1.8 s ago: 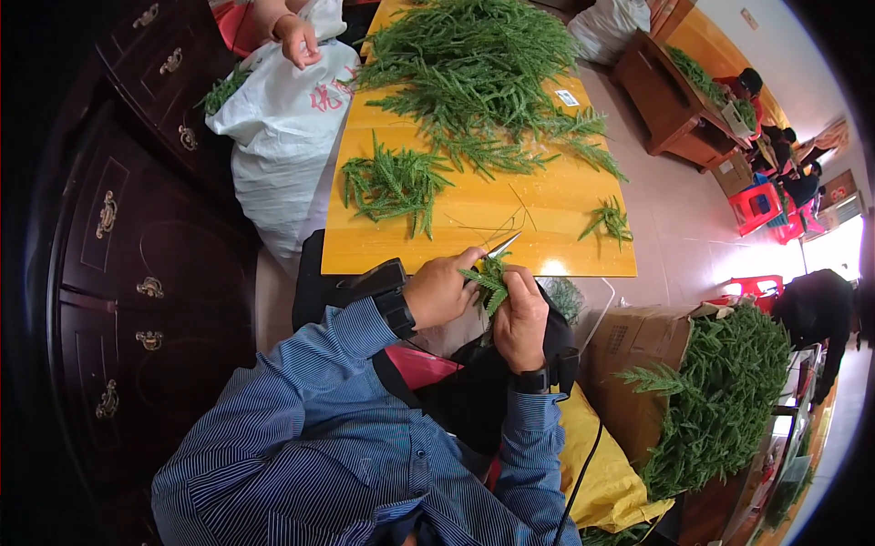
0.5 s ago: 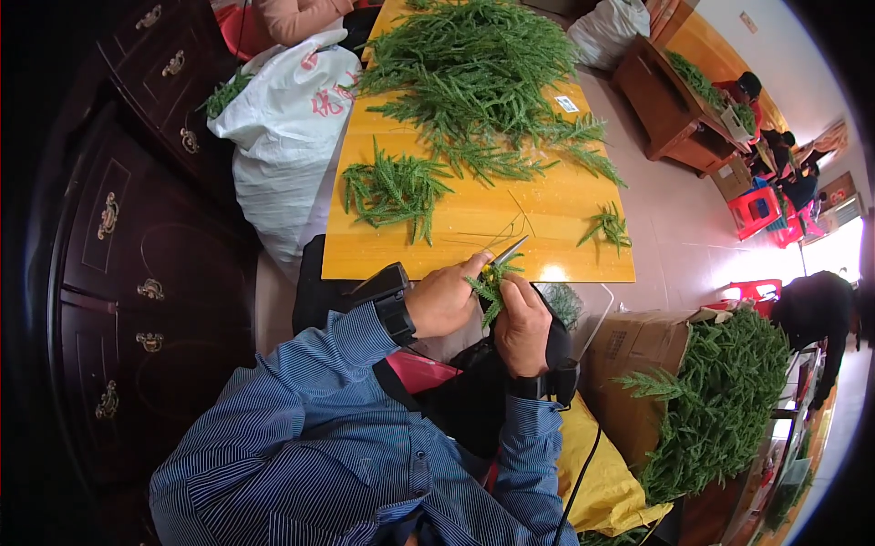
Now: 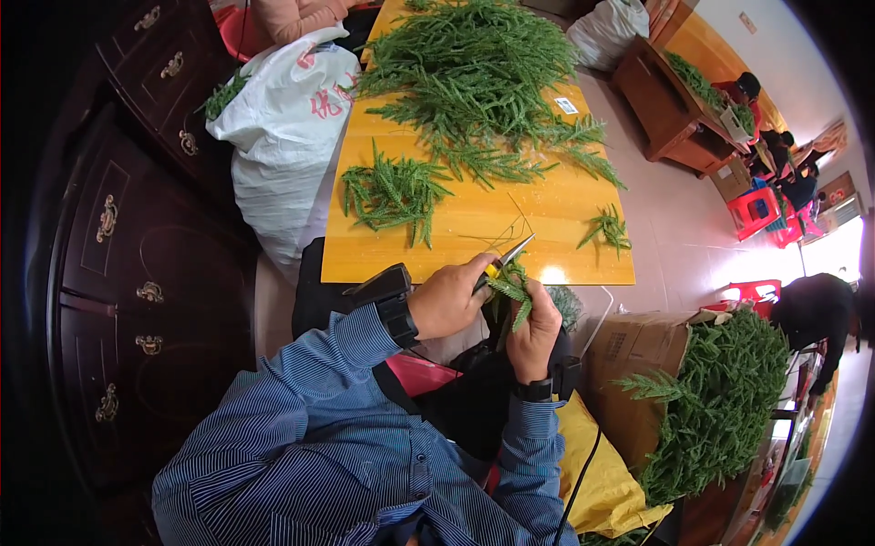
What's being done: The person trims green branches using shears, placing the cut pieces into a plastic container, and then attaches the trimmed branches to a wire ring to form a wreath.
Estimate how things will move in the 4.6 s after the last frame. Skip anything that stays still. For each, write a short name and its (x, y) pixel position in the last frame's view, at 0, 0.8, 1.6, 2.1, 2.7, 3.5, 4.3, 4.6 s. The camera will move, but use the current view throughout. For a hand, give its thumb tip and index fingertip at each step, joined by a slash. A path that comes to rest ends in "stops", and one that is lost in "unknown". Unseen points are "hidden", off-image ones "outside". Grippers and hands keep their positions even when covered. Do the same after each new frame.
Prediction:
yellow and black pliers: (494, 269) (478, 251) (449, 248) (431, 256) (328, 230) (368, 260) (459, 278) (468, 288)
small green sprig cluster: (510, 289) (547, 277) (485, 298) (459, 296) (423, 161) hidden hidden hidden
small green sprig cluster: (607, 228) (607, 228) (607, 228) (607, 228) (607, 228) (606, 219) (572, 253) (530, 272)
left hand: (488, 293)/(496, 256) (486, 271)/(492, 252) (459, 281)/(468, 249) (440, 293)/(452, 261) (354, 239)/(355, 219) (379, 288)/(395, 259) (433, 317)/(464, 281) (439, 315)/(471, 276)
right hand: (513, 297)/(513, 282) (569, 286)/(552, 281) (516, 285)/(497, 305) (476, 281)/(467, 309) (428, 176)/(436, 171) (592, 217)/(608, 215) (599, 281)/(590, 278) (563, 293)/(557, 289)

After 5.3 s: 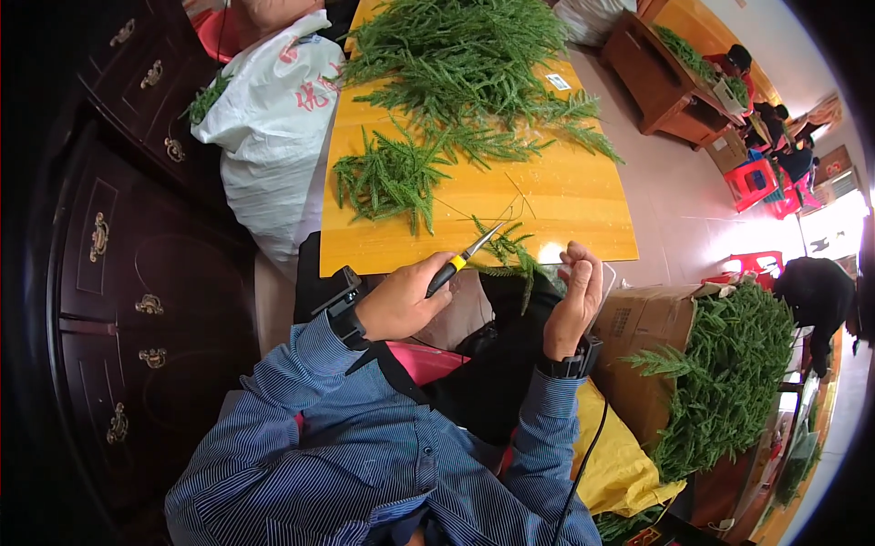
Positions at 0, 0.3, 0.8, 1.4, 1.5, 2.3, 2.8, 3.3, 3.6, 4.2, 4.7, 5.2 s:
yellow and black pliers: (459, 261) (466, 270) (469, 266) (468, 269) (467, 272) (489, 266) (485, 260) (488, 260) (488, 264) (495, 246) (495, 253) (484, 247)
small green sprig cluster: (515, 255) (506, 267) (496, 280) (491, 285) (489, 286) (505, 285) (504, 277) (504, 283) (505, 287) (506, 273) stops
left hand: (450, 292)/(458, 260) (454, 302)/(464, 275) (456, 299)/(470, 272) (459, 300)/(473, 267) (460, 301)/(476, 262) (474, 290)/(487, 259) (473, 283)/(482, 258) (470, 283)/(482, 262) (467, 284)/(477, 267) (479, 272)/(484, 261) (479, 268)/(489, 249) (468, 277)/(484, 250)
right hand: (568, 258)/(561, 249) (527, 261)/(526, 259) (515, 266)/(513, 268) (509, 268)/(509, 268) (505, 270)/(505, 270) (524, 268)/(523, 269) (523, 260)/(524, 260) (523, 269)/(523, 268) (526, 270)/(525, 273) (523, 262)/(517, 265) stops

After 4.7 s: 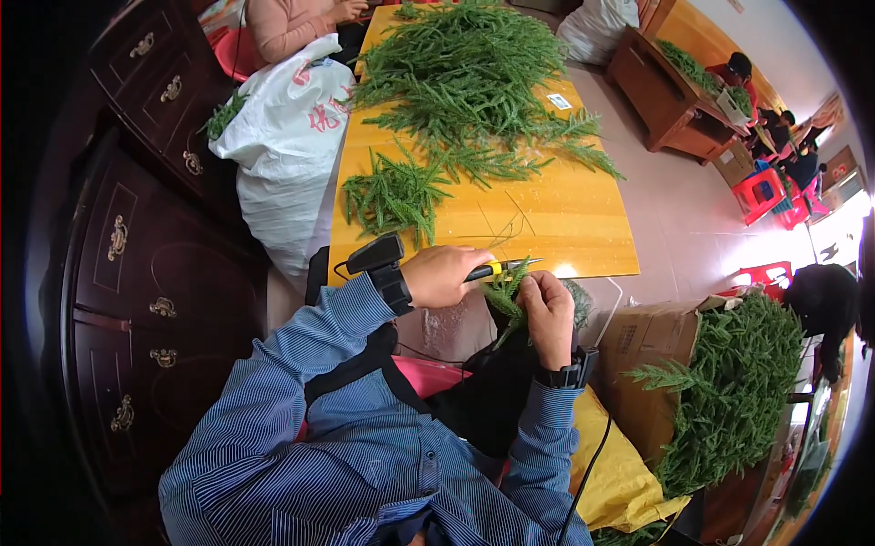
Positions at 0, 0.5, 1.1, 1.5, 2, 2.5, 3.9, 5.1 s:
yellow and black pliers: (495, 268) (484, 262) (464, 250) (460, 267) (468, 273) (472, 269) (484, 238) (399, 158)
small green sprig cluster: (507, 293) (504, 291) (507, 285) (509, 284) (512, 283) (508, 283) (509, 272) (521, 278)
left hand: (479, 282)/(488, 264) (468, 291)/(485, 265) (451, 277)/(459, 252) (446, 295)/(465, 271) (455, 300)/(470, 270) (462, 294)/(471, 273) (494, 269)/(496, 242) (408, 188)/(409, 167)
right hand: (528, 280)/(522, 285) (525, 275)/(520, 281) (531, 273)/(530, 276) (535, 272)/(532, 275) (537, 272)/(532, 273) (535, 272)/(531, 275) (534, 277)/(531, 258) (558, 274)/(550, 272)

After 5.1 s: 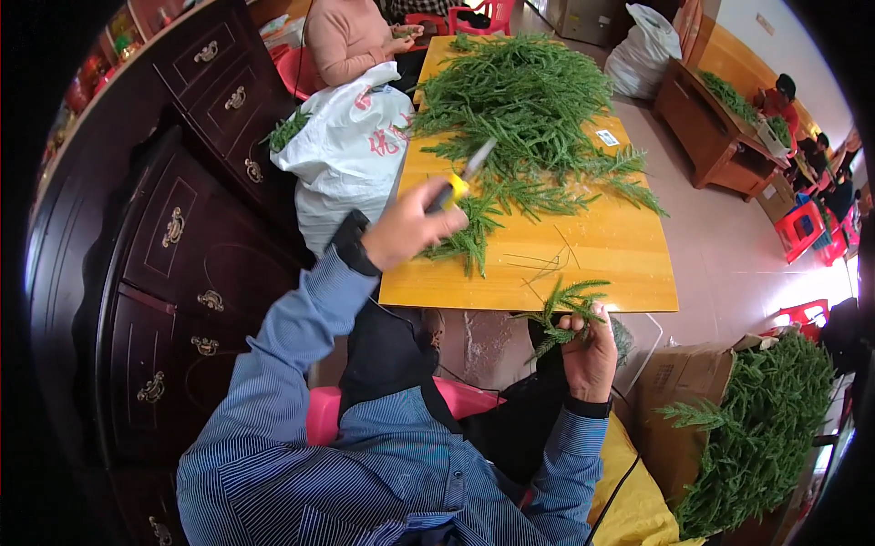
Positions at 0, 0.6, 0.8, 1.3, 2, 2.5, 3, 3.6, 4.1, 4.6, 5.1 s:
yellow and black pliers: (457, 187) (393, 136) (403, 123) (429, 126) (404, 30) stops
small green sprig cluster: (563, 308) (564, 312) (565, 311) (561, 314) (561, 305) (547, 302) (571, 312) (591, 324) (662, 381) (647, 373) (629, 346)
small green sprig cluster: hidden hidden hidden hidden hidden hidden (472, 360) (477, 357) (486, 359) (498, 361) (509, 363)
left hand: (463, 216)/(465, 196) (407, 150)/(394, 152) (414, 132)/(393, 126) (436, 133)/(422, 118) (466, 211)/(449, 182) (448, 200)/(447, 188) (494, 285)/(491, 229) (462, 355)/(458, 349) (458, 375)/(461, 372) (468, 372)/(470, 363) (495, 356)/(501, 348)
right hand: (599, 306)/(591, 304) (608, 309)/(596, 305) (606, 312)/(596, 306) (599, 313)/(591, 309) (597, 303)/(588, 304) (584, 298)/(575, 299) (606, 310)/(595, 311) (629, 327)/(618, 320) (674, 369)/(672, 358) (665, 368)/(657, 354) (665, 356)/(656, 355)

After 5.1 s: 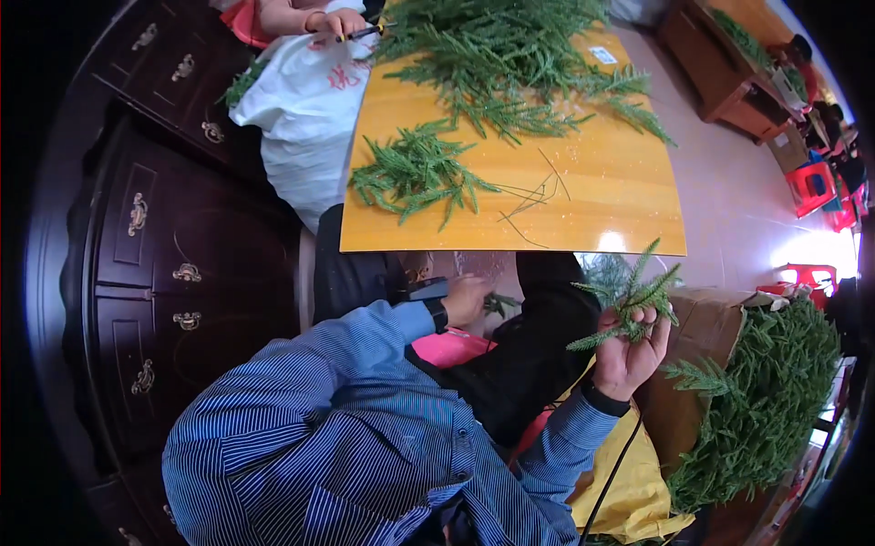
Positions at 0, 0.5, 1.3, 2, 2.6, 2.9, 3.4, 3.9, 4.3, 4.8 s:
small green sprig cluster: (629, 298) (623, 288) (618, 281) (593, 267) (591, 242) hidden hidden hidden hidden hidden
bunch of trimmed green sprigs: (417, 169) (438, 177) (407, 154) (476, 128) (551, 265) (335, 60) (219, 29) (268, 47) (262, 61) (262, 61)
small green sprig cluster: (499, 303) (443, 149) hidden hidden hidden hidden hidden hidden hidden hidden
left hand: (484, 296)/(490, 287) (450, 170)/(444, 135) (414, 155)/(404, 138) (439, 119)/(459, 112) (557, 258)/(568, 240) (342, 54)/(354, 48) (219, 25)/(207, 29) (277, 46)/(276, 43) (276, 26)/(270, 18) (470, 125)/(480, 108)
right hand: (670, 313)/(660, 312) (663, 300)/(654, 298) (659, 298)/(650, 296) (627, 275)/(613, 267) (581, 282)/(579, 253) (585, 285)/(576, 263) (561, 320)/(548, 309) (598, 318)/(574, 307) (548, 311)/(530, 294) (487, 325)/(482, 306)

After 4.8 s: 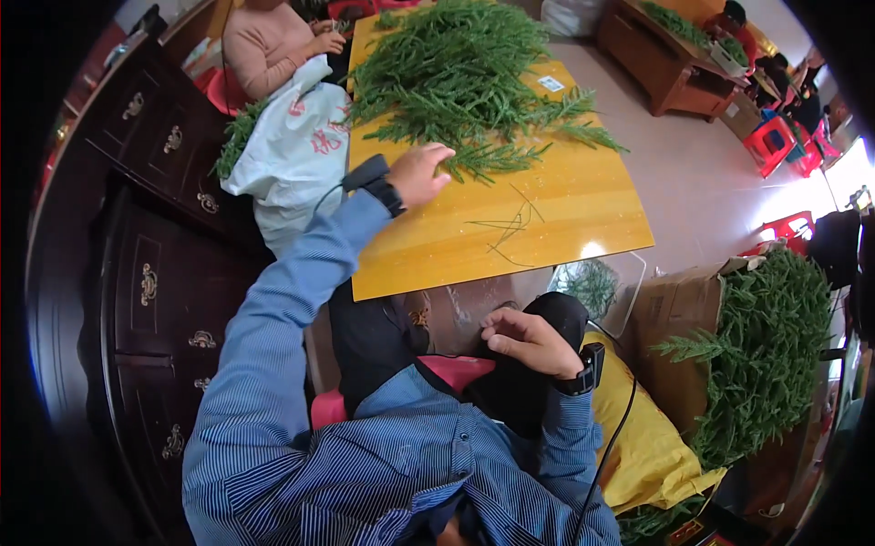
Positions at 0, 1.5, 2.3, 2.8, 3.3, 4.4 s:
long green branch: hidden (432, 141) (372, 193) (388, 190) (375, 216) (366, 192)
long green branch: (591, 135) (591, 135) (591, 135) (591, 135) (600, 138) (556, 132)
left hand: (447, 174)/(453, 157) (429, 106)/(430, 111) (364, 216)/(358, 209) (387, 219)/(377, 201) (371, 237)/(378, 229) (382, 201)/(387, 196)
right hand: (494, 342)/(486, 327) (500, 336)/(496, 319) (503, 329)/(499, 316) (565, 251)/(562, 236) (572, 144)/(580, 131) (531, 188)/(530, 171)

